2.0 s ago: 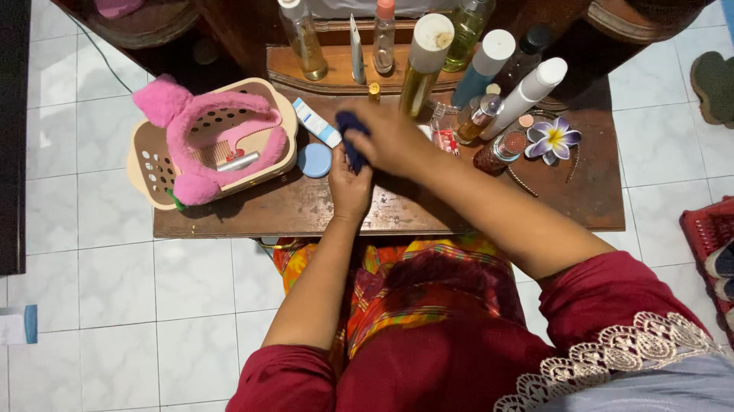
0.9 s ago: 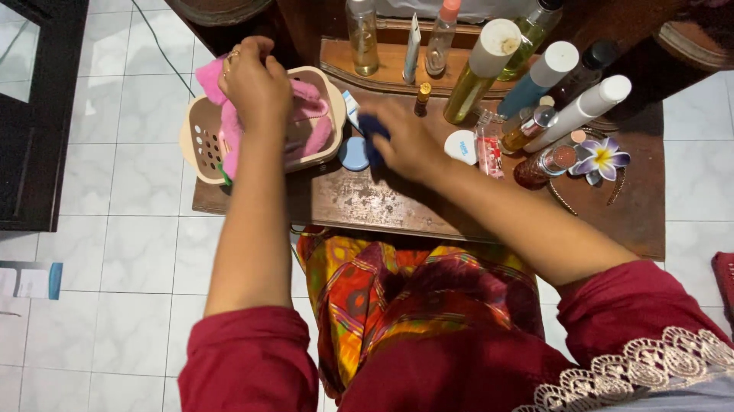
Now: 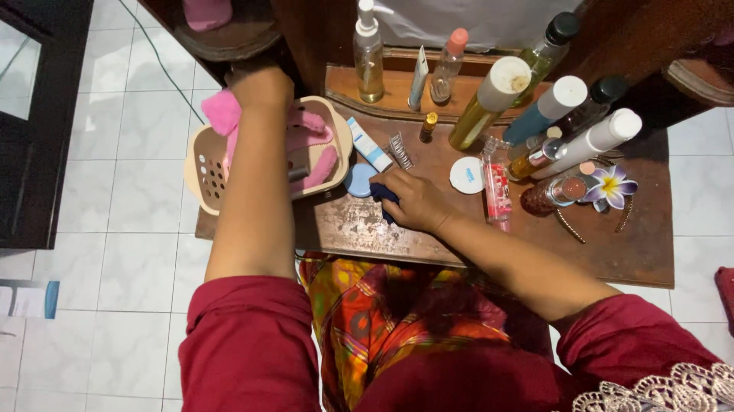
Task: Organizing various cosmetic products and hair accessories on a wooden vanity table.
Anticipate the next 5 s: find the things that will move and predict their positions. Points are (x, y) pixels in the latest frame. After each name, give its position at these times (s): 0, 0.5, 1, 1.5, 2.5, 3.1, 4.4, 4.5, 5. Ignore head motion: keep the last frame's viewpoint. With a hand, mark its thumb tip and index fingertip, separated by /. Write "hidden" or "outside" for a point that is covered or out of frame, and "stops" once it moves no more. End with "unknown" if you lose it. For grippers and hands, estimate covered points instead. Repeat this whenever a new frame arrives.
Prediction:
navy blue cloth: (384, 197) (386, 196) (385, 197) (385, 197) (439, 172) (416, 183) (408, 207) (423, 189) (417, 178)
pink comb: (300, 144) (300, 144) (300, 144) (303, 153) (408, 209) (411, 231) (402, 228) (408, 228) (412, 232)
left hand: (281, 83)/(276, 80) (265, 101)/(251, 101) (297, 182)/(291, 172) (302, 161)/(291, 149) (376, 166)/(373, 161) (387, 201)/(384, 186) (388, 193)/(380, 184) (387, 191)/(380, 183) (393, 196)/(385, 188)
right hand: (386, 199)/(372, 180) (385, 196)/(373, 179) (381, 195)/(370, 178) (379, 196)/(371, 179) (435, 170)/(446, 146) (423, 185)/(409, 173) (416, 197)/(400, 181) (427, 183)/(416, 165) (424, 184)/(409, 162)

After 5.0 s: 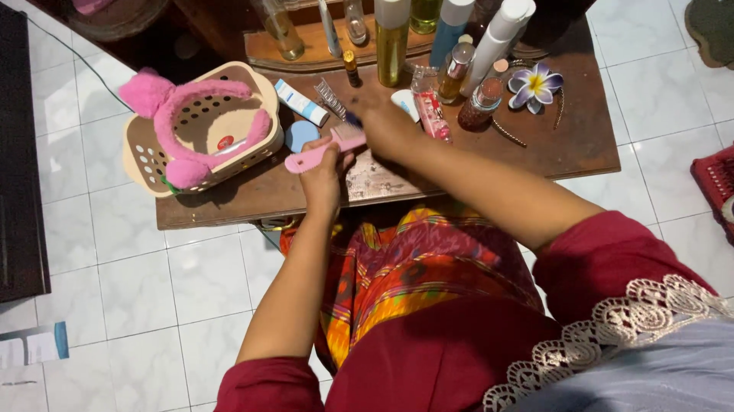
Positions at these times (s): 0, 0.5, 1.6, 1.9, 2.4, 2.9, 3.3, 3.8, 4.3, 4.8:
navy blue cloth: (354, 120) (362, 131) (375, 109) (363, 112) (352, 122) (341, 132) (317, 145) (324, 130) (331, 131) (341, 117)
pink comb: (328, 149) (299, 130) (328, 131) (329, 135) (321, 139) (324, 146) (362, 121) (324, 159) (329, 160) (324, 141)
left hand: (337, 144)/(329, 139) (304, 129)/(288, 121) (330, 133)/(322, 111) (352, 122)/(343, 105) (343, 128)/(336, 118) (346, 145)/(353, 147) (356, 141)/(361, 145) (353, 130)/(361, 136) (361, 161)/(360, 167) (341, 130)/(352, 134)
right hand: (362, 124)/(343, 106) (374, 135)/(359, 116) (381, 101)/(359, 72) (372, 115)/(348, 83) (361, 146)/(344, 116) (354, 138)/(332, 127) (348, 153)/(301, 147) (343, 148)/(315, 138) (352, 148)/(322, 140) (352, 128)/(325, 120)

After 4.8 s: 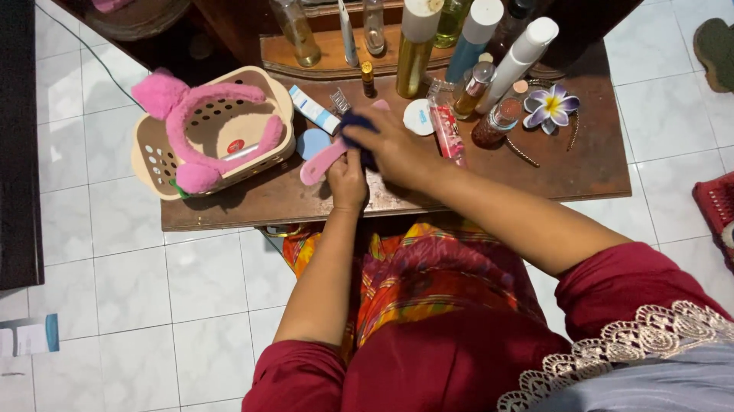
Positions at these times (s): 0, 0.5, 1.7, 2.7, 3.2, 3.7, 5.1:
navy blue cloth: (357, 128) (368, 121) (325, 154) (369, 109) (386, 103) (375, 120) (381, 142)
pink comb: (336, 150) (330, 148) (363, 131) (332, 153) (343, 151) (339, 155) (338, 94)
left hand: (354, 140)/(364, 144) (343, 140)/(360, 140) (356, 147)/(357, 146) (341, 139)/(347, 143) (345, 133)/(359, 145) (343, 136)/(348, 136) (331, 90)/(324, 78)
right hand: (366, 139)/(340, 129) (377, 137)/(352, 122) (342, 155)/(318, 161) (384, 120)/(362, 101) (399, 120)/(377, 99) (384, 138)/(365, 115) (389, 152)/(372, 138)

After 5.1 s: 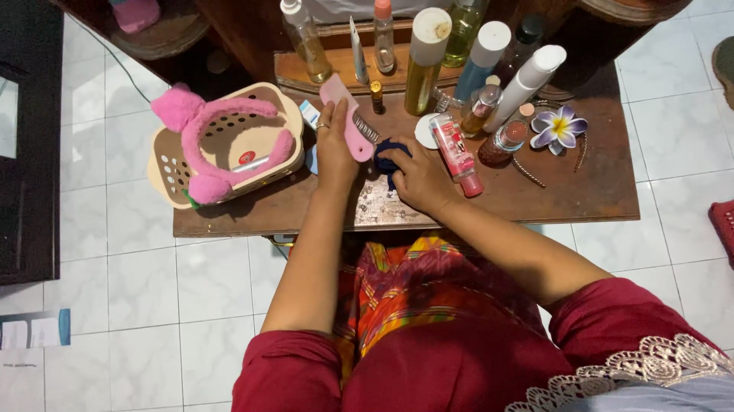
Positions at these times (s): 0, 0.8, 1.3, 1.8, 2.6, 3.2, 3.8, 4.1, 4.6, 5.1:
navy blue cloth: (389, 159) (391, 158) (391, 151) (335, 103) outside (320, 44) (354, 110) (338, 121) (325, 112) (329, 30)
pink comb: (346, 117) (390, 186) stops
fluffy pink bear headband: (195, 132) (210, 130) (183, 116) (345, 110) (346, 89) (315, 91) (266, 65) (242, 62) (262, 75) (288, 83)
left hand: (341, 108)/(335, 95) (213, 108)/(203, 88) (199, 141)/(194, 120) (340, 121)/(342, 96) (307, 56)/(352, 69) (258, 78)/(291, 36) (191, 53)/(239, 29) (187, 76)/(241, 50) (180, 84)/(191, 65) (230, 78)/(271, 51)
right hand: (397, 168)/(380, 155) (403, 168)/(383, 153) (391, 158)/(382, 143) (347, 126)/(315, 110) (398, 38)/outside (346, 72)/(300, 54) (372, 134)/(345, 121) (353, 140)/(323, 129) (344, 137)/(311, 117) (331, 50)/outside

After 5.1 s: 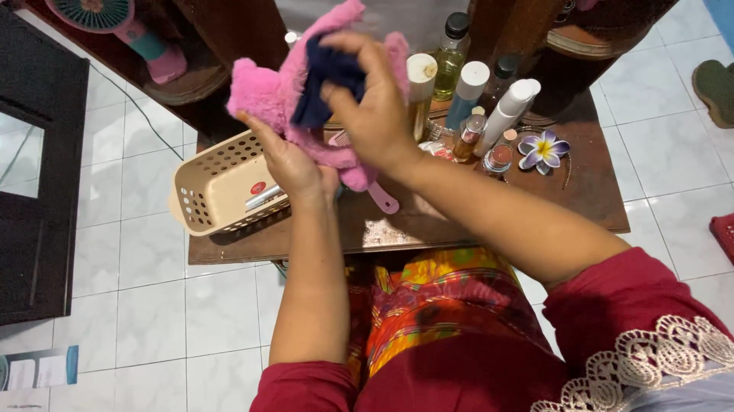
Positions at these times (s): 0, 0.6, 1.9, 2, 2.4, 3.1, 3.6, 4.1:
navy blue cloth: (327, 78) (331, 148) (351, 65) (388, 34) (358, 80) (395, 46) (408, 34) (458, 21)
fluffy pink bear headband: (294, 120) (277, 120) (325, 112) (328, 115) (333, 142) (352, 151) (359, 116) (324, 131)
left hand: (246, 118)/(279, 95) (224, 116)/(250, 92) (338, 91)/(321, 77) (342, 100)/(329, 91) (388, 138)/(374, 143) (406, 166)/(404, 155) (378, 127)/(335, 92) (288, 116)/(296, 119)
right hand: (329, 93)/(327, 47) (351, 174)/(332, 145) (371, 95)/(337, 69) (402, 67)/(372, 35) (372, 101)/(347, 95) (387, 62)/(383, 26) (403, 54)/(401, 27) outside

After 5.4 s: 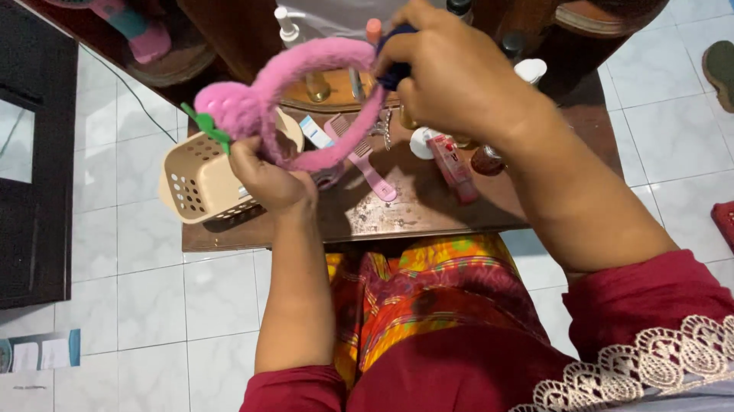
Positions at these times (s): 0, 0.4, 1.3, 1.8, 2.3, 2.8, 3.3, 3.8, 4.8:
navy blue cloth: (396, 57) (366, 171) (369, 164) (370, 164) (372, 148) (350, 97) (346, 130) (348, 135) (364, 123)
fluffy pink bear headband: (281, 120) (341, 150) (360, 186) stops
small silver tube: (254, 185) (254, 185) (259, 180) (243, 167) (232, 116) (343, 145) (342, 163) (336, 160) (325, 119)
left hand: (260, 144)/(262, 151) (335, 142)/(335, 140) (261, 191)/(260, 183) (257, 178)/(248, 172) (245, 123)/(255, 120) (343, 132)/(353, 120) (344, 143)/(344, 153) (336, 132)/(345, 129) (331, 121)/(325, 104)
right hand: (409, 81)/(374, 69) (376, 186)/(357, 181) (377, 178)/(362, 173) (379, 178)/(364, 173) (380, 148)/(363, 140) (346, 109)/(337, 103) (337, 128)/(330, 106) (341, 129)/(330, 102) (364, 124)/(349, 103)

